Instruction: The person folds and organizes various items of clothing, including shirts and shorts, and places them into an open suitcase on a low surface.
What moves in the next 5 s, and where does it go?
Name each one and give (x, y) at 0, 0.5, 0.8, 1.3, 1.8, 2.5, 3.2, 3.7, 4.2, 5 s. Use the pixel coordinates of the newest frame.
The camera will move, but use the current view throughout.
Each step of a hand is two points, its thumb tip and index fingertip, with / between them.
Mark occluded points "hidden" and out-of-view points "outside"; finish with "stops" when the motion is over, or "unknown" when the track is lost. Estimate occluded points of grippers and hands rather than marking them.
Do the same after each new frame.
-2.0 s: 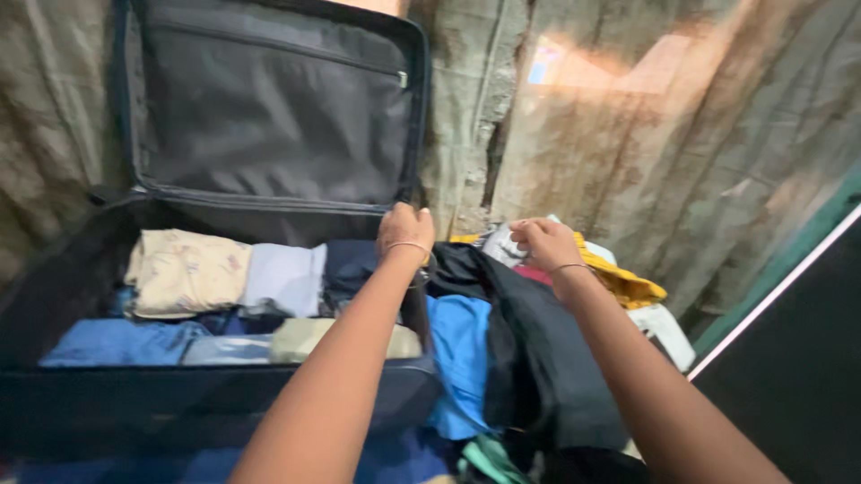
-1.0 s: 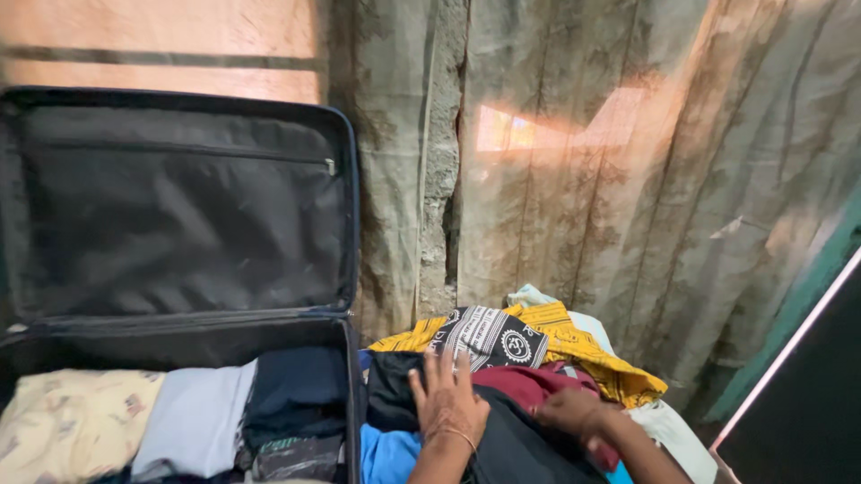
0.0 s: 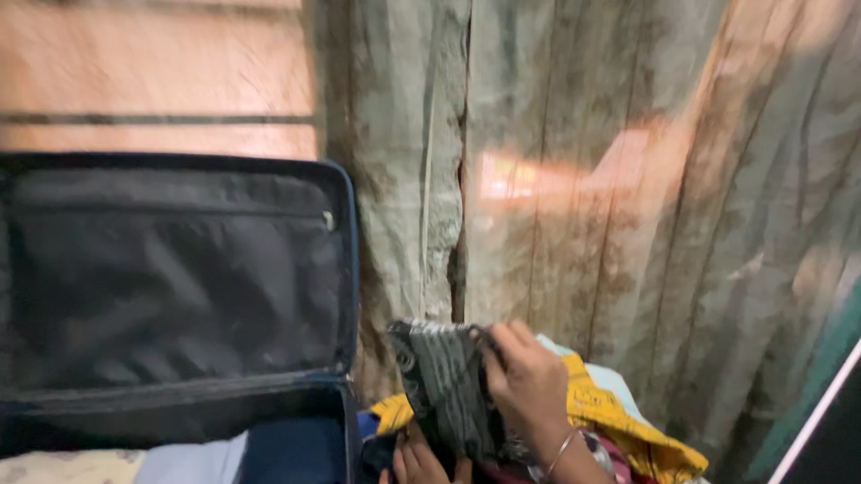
black and white printed shirt: (447, 383) (503, 388) (590, 433) outside (581, 442) outside outside outside outside (471, 479)
left hand: (464, 459)/(408, 419) (390, 390)/(389, 398) (418, 314)/(410, 320) (558, 246)/(556, 254) outside/(464, 448) (364, 414)/(371, 369) (388, 400)/(315, 300) (346, 353)/(350, 317) (446, 442)/(434, 394) (297, 346)/(302, 353)
right hand: (481, 344)/(492, 343) (595, 276)/(595, 269) (700, 262)/(685, 268) (574, 417)/(589, 357) (680, 218)/(610, 242) (489, 319)/(477, 306) (410, 331)/(384, 319) (702, 321)/(723, 301) (540, 345)/(506, 344) (620, 257)/(617, 247)

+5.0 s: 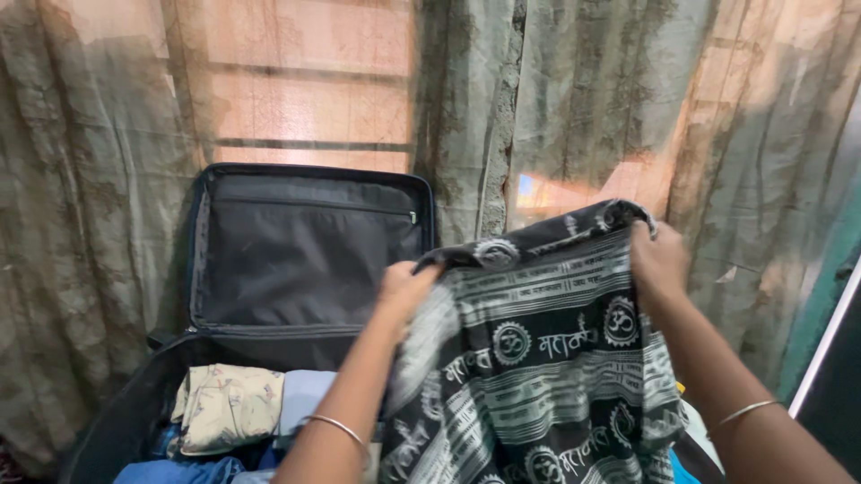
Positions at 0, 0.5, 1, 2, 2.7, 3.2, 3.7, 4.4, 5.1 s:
black and white printed shirt: (531, 350) (538, 343) (506, 421) (489, 396) (475, 374) (511, 347) (500, 359) (534, 369) (435, 326)
left hand: (440, 263)/(435, 274) (458, 331)/(462, 328) (412, 330)/(418, 351) (444, 280)/(448, 278) (466, 264)/(465, 259) (474, 252)/(482, 256) (442, 258)/(440, 271) (524, 307)/(508, 287) (379, 221)/(357, 239)
right hand: (620, 220)/(621, 221) (551, 218)/(554, 210) (551, 325)/(571, 331) (521, 332)/(514, 309) (499, 321)/(502, 314) (561, 261)/(561, 267) (566, 296)/(568, 308) (570, 293)/(572, 280) (546, 387)/(545, 373)

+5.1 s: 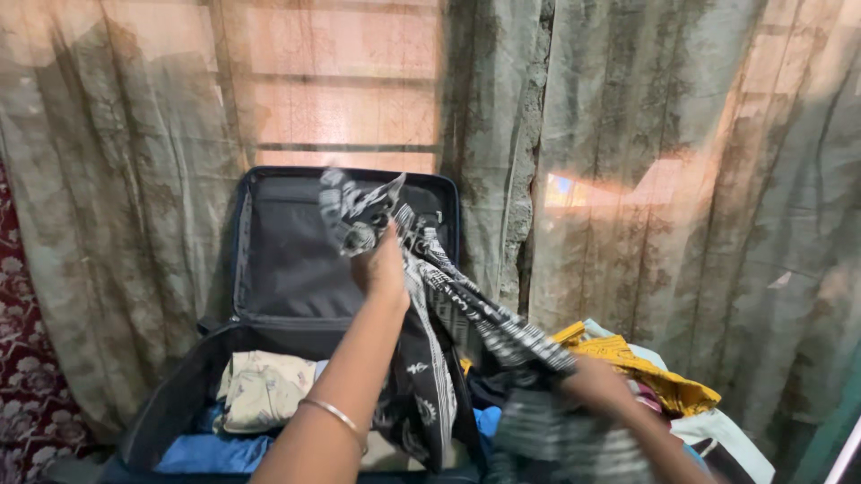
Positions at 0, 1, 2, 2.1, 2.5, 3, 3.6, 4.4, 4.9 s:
black and white printed shirt: (451, 323) (414, 357) (449, 391) (449, 388) (474, 364) (473, 341) (498, 381) (502, 378) (517, 411)
left hand: (394, 222)/(375, 238) (366, 267)/(371, 267) (437, 341)/(433, 315) (445, 343)/(443, 321) (429, 290)/(422, 293) (369, 275)/(360, 269) (428, 326)/(432, 306) (388, 335)/(383, 324) (391, 309)/(380, 314)
right hand: (564, 387)/(563, 373) (462, 329)/(465, 320) (445, 325)/(446, 313) (453, 326)/(455, 315) (547, 337)/(552, 340) (592, 347)/(586, 340) (589, 370)/(599, 360) (612, 327)/(609, 321) (586, 431)/(578, 400)

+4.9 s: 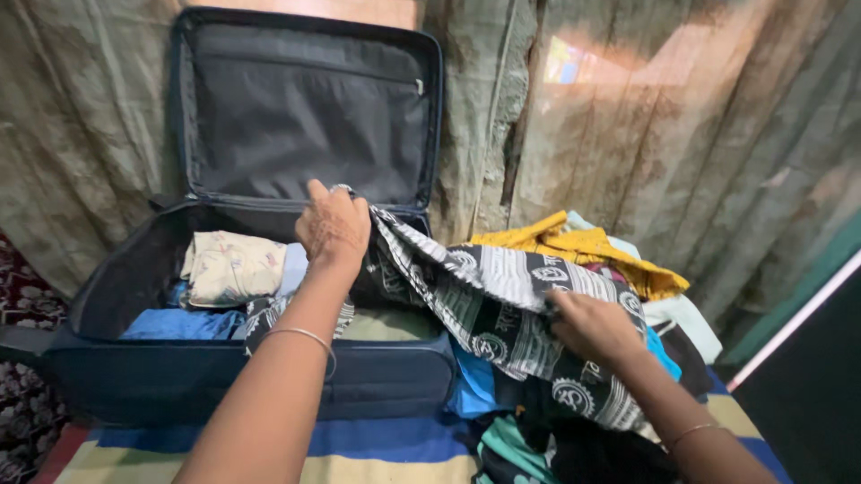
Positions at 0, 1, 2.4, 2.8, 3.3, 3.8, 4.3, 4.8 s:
black and white printed shirt: (491, 307) (461, 228) (431, 264) (413, 268) (588, 272) (661, 234) (712, 259) (650, 400)
left hand: (357, 196)/(344, 202) (325, 123)/(315, 123) (347, 251)/(342, 223) (363, 160)/(363, 151) (562, 208)/(545, 200) (552, 161)/(572, 167) outside/(678, 32) (497, 156)/(502, 161)
right hand: (558, 325)/(554, 296) (635, 202)/(648, 191) (456, 228)/(458, 213) (441, 289)/(443, 264) (653, 256)/(629, 248) (744, 153)/(719, 154) outside outside

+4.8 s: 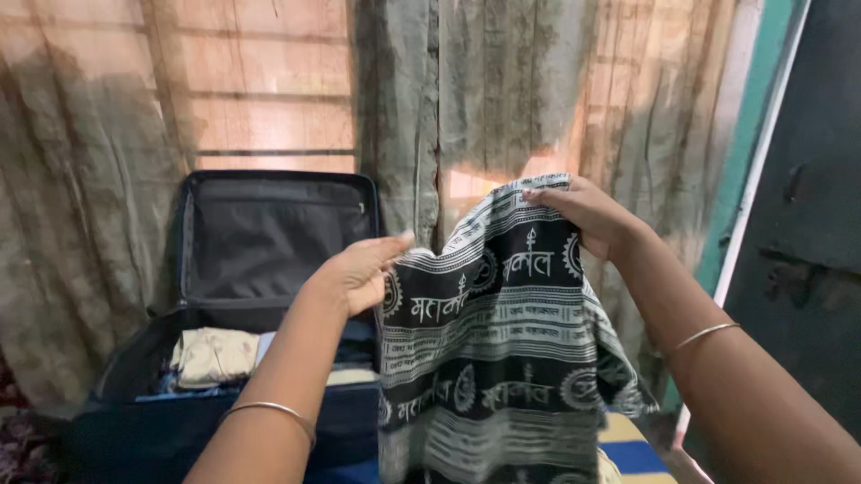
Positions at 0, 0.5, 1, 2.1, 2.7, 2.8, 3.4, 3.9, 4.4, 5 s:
black and white printed shirt: (491, 343) (533, 341) (567, 334) (475, 277) (416, 285) (419, 292) (420, 291) (472, 273) (443, 286) (429, 312)
left hand: (397, 232)/(405, 238) (432, 212)/(427, 202) (471, 221)/(470, 199) (359, 149)/(352, 159) (388, 159)/(395, 171) (392, 157)/(398, 170) (374, 167)/(362, 184) (435, 206)/(447, 219) (406, 219)/(420, 224) (414, 259)/(408, 221)
right hand: (528, 194)/(521, 200) (604, 185)/(592, 187) (651, 196)/(638, 187) (554, 157)/(540, 159) (423, 189)/(408, 181) (418, 181)/(410, 168) (434, 209)/(434, 205) (483, 161)/(471, 174) (462, 215)/(452, 223) (456, 252)/(452, 227)

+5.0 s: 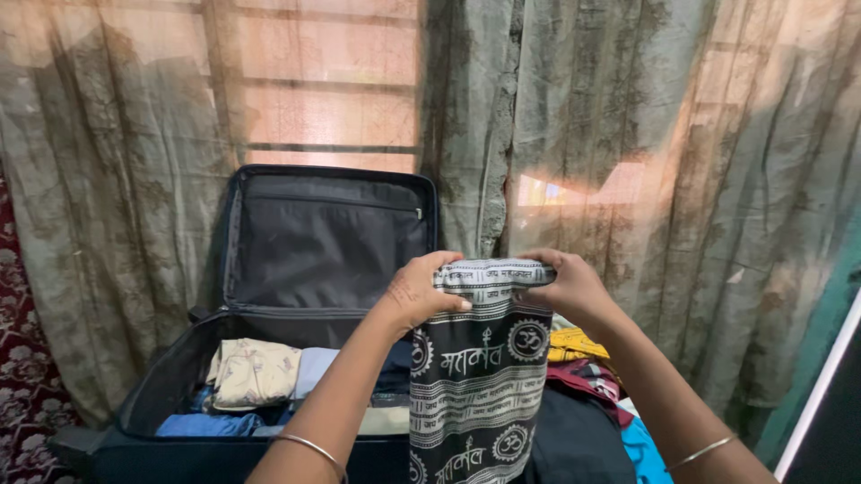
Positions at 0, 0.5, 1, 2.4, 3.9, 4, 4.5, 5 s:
black and white printed shirt: (480, 370) (522, 370) (543, 369) (503, 344) (490, 334) (486, 340) (468, 337) (467, 309)
left hand: (467, 306)/(463, 257) (478, 258)/(486, 257) (497, 255)/(484, 259) (469, 248)/(464, 251) (514, 333)/(490, 252) (489, 312)/(477, 252) (480, 359)/(458, 308) (449, 276)/(478, 285)
right hand: (519, 301)/(515, 267) (564, 243)/(564, 237) (596, 258)/(574, 266) (573, 287)/(549, 280) (554, 258)/(519, 260) (517, 313)/(518, 255) (523, 286)/(512, 251) (480, 285)/(471, 290)

